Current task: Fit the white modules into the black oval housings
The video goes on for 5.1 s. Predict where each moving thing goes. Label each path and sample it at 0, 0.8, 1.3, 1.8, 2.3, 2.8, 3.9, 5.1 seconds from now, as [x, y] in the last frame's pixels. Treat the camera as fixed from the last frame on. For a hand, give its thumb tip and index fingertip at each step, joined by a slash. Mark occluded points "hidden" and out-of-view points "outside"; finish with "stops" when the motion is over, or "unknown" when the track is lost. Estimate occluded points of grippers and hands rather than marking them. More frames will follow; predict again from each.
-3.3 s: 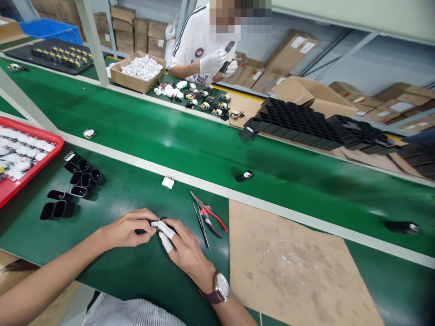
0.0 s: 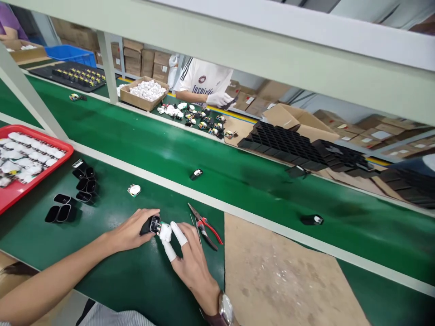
white module: [164, 232] [162, 232] [157, 231] [158, 233] [155, 232] [155, 234] hidden hidden
black oval housing: [150, 225] [151, 227] [149, 233] [149, 234] [146, 230] [146, 231] [159, 232] [163, 157]
left hand: [151, 232]/[160, 212] [150, 234]/[160, 215] [152, 241]/[161, 216] [150, 241]/[160, 224] [151, 238]/[154, 226] [151, 238]/[155, 226] [154, 225]/[154, 224] [155, 153]/[150, 150]
right hand: [172, 241]/[171, 224] [172, 240]/[162, 219] [165, 244]/[160, 231] [162, 242]/[158, 231] [162, 241]/[152, 229] [161, 242]/[157, 227] [156, 244]/[165, 218] [169, 241]/[163, 234]

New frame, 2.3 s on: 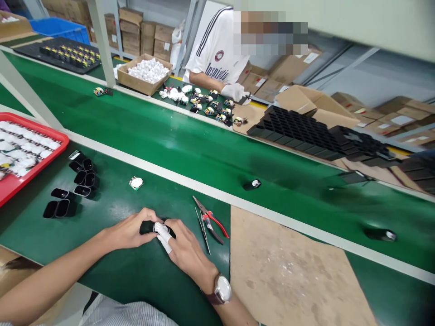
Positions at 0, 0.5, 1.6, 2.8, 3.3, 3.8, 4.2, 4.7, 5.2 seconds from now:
black oval housing: [149, 227] [149, 229] [162, 228] [172, 150] [270, 198] stops
white module: [136, 183] [136, 183] [136, 183] [136, 183] [136, 183] [161, 211] [169, 219] [170, 220] [165, 225]
black oval housing: hidden hidden hidden hidden [74, 193] [127, 212] [153, 218] stops
left hand: [154, 233]/[157, 221] [154, 233]/[157, 221] [157, 222]/[157, 220] [157, 143]/[151, 140] [88, 199]/[79, 197] [134, 217]/[134, 219] [160, 228]/[161, 215] [155, 231]/[159, 199] [153, 227]/[162, 203]
right hand: [165, 237]/[155, 225] [165, 238]/[160, 224] [160, 241]/[169, 214] [172, 236]/[166, 229] [148, 210]/[147, 197] [167, 217]/[157, 205] [178, 230]/[166, 212] [174, 227]/[173, 210] [170, 233]/[168, 218]

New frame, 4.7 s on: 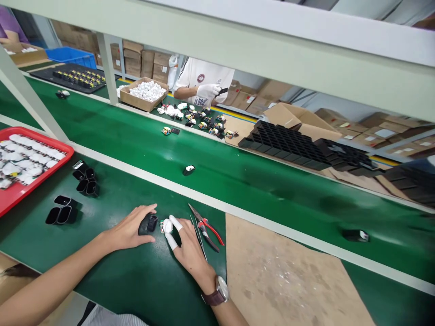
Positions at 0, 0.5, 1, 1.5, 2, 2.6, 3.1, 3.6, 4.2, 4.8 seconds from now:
white module: [167, 226] [161, 230] [159, 230] stops
black oval housing: [148, 225] [150, 227] [149, 228] [147, 231] [148, 233] [153, 233] [152, 235] [150, 236] [150, 233] [152, 232]
metal tweezers: [198, 236] [198, 236] [198, 236] [198, 236] [198, 236] [190, 235] [183, 241] [182, 239] [179, 241] [176, 237]
left hand: [153, 237]/[157, 206] [150, 233]/[159, 209] [151, 233]/[159, 211] [153, 239]/[159, 213] [151, 237]/[159, 232] [155, 247]/[162, 218] [155, 245]/[162, 232] [152, 239]/[162, 233] [152, 239]/[158, 228] [151, 238]/[151, 239]
right hand: [170, 233]/[169, 216] [166, 238]/[164, 222] [167, 238]/[159, 221] [160, 242]/[158, 235] [163, 242]/[159, 230] [197, 244]/[190, 226] [186, 244]/[179, 232] [186, 242]/[180, 240] [184, 243]/[178, 233] [178, 241]/[172, 229]

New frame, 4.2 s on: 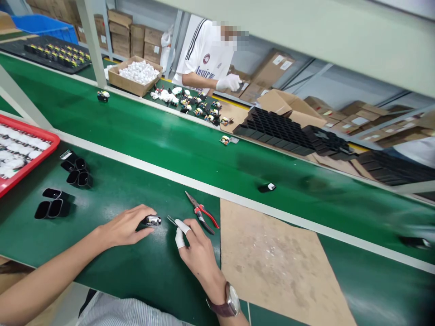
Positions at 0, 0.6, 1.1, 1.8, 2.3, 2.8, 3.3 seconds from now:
metal tweezers: [178, 227] [175, 224] [175, 226] [175, 228] [172, 227] [173, 226] [182, 218]
left hand: [151, 227]/[156, 217] [150, 226]/[150, 228] [151, 226]/[155, 215] [150, 228]/[156, 215] [149, 226]/[153, 211] [150, 226]/[153, 212] [152, 228]/[155, 230]
right hand: [182, 229]/[177, 220] [177, 227]/[171, 217] [184, 235]/[178, 228] [187, 241]/[179, 246] [181, 233]/[174, 240] [181, 233]/[175, 240] [188, 223]/[182, 216]

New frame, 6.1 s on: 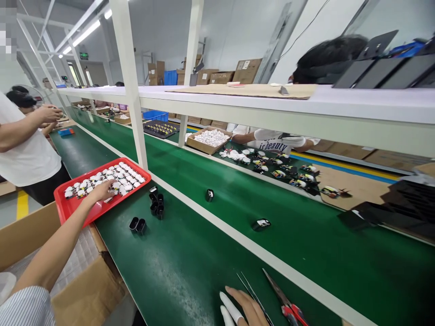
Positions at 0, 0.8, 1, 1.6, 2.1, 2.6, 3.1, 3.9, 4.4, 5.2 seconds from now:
white module: hidden hidden hidden [222, 282] [222, 282] [222, 282] [216, 279] [222, 308] [229, 318] [223, 302]
white module: hidden hidden hidden hidden [236, 253] [239, 243] [240, 250] stops
white module: hidden hidden hidden [222, 242] [210, 240] [205, 233] [207, 228] stops
white module: hidden [94, 192] [117, 196] [205, 253] [205, 252] [202, 250] [204, 243] stops
white module: hidden hidden hidden [216, 248] [223, 252] [222, 257] stops
black oval housing: hidden hidden hidden hidden hidden hidden [170, 209] [211, 276] [213, 276] [217, 278]
left hand: [114, 194]/[116, 182] [100, 181]/[102, 180] [123, 184]/[122, 176] [214, 255]/[234, 243] [214, 246]/[223, 231] [199, 253]/[212, 230] [170, 214]/[166, 206] [210, 284]/[223, 279] [214, 293]/[225, 266] [214, 290]/[230, 263]

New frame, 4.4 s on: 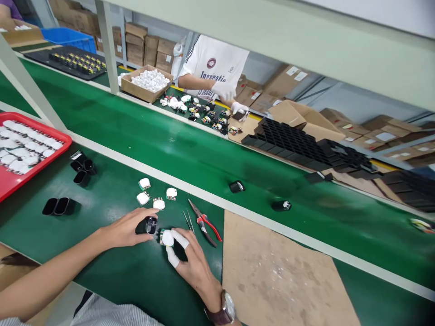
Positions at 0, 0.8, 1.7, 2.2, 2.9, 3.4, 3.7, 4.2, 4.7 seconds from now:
white module: [167, 238] [162, 231] [155, 233] [154, 231] hidden hidden hidden hidden hidden
white module: [171, 193] [171, 193] [171, 193] [171, 193] [171, 193] [170, 192] [170, 225] [168, 240] [167, 233]
black oval housing: [146, 226] [149, 228] [145, 233] [147, 229] [154, 149] [160, 159] stops
black oval housing: [65, 206] [65, 206] [65, 206] [65, 206] [65, 206] [65, 206] [58, 208] [152, 225] [154, 227]
left hand: [150, 236]/[159, 211] [150, 234]/[161, 209] [148, 236]/[158, 228] [150, 235]/[154, 237] [155, 152]/[155, 155] [82, 192]/[80, 181] [64, 218]/[62, 218] [150, 232]/[164, 220] [154, 235]/[166, 213]
right hand: [173, 245]/[170, 229] [164, 240]/[156, 226] [162, 239]/[157, 232] [163, 240]/[156, 225] [186, 255]/[180, 242] [175, 199]/[166, 189] [173, 230]/[167, 218] [174, 249]/[169, 231] [172, 241]/[172, 223]

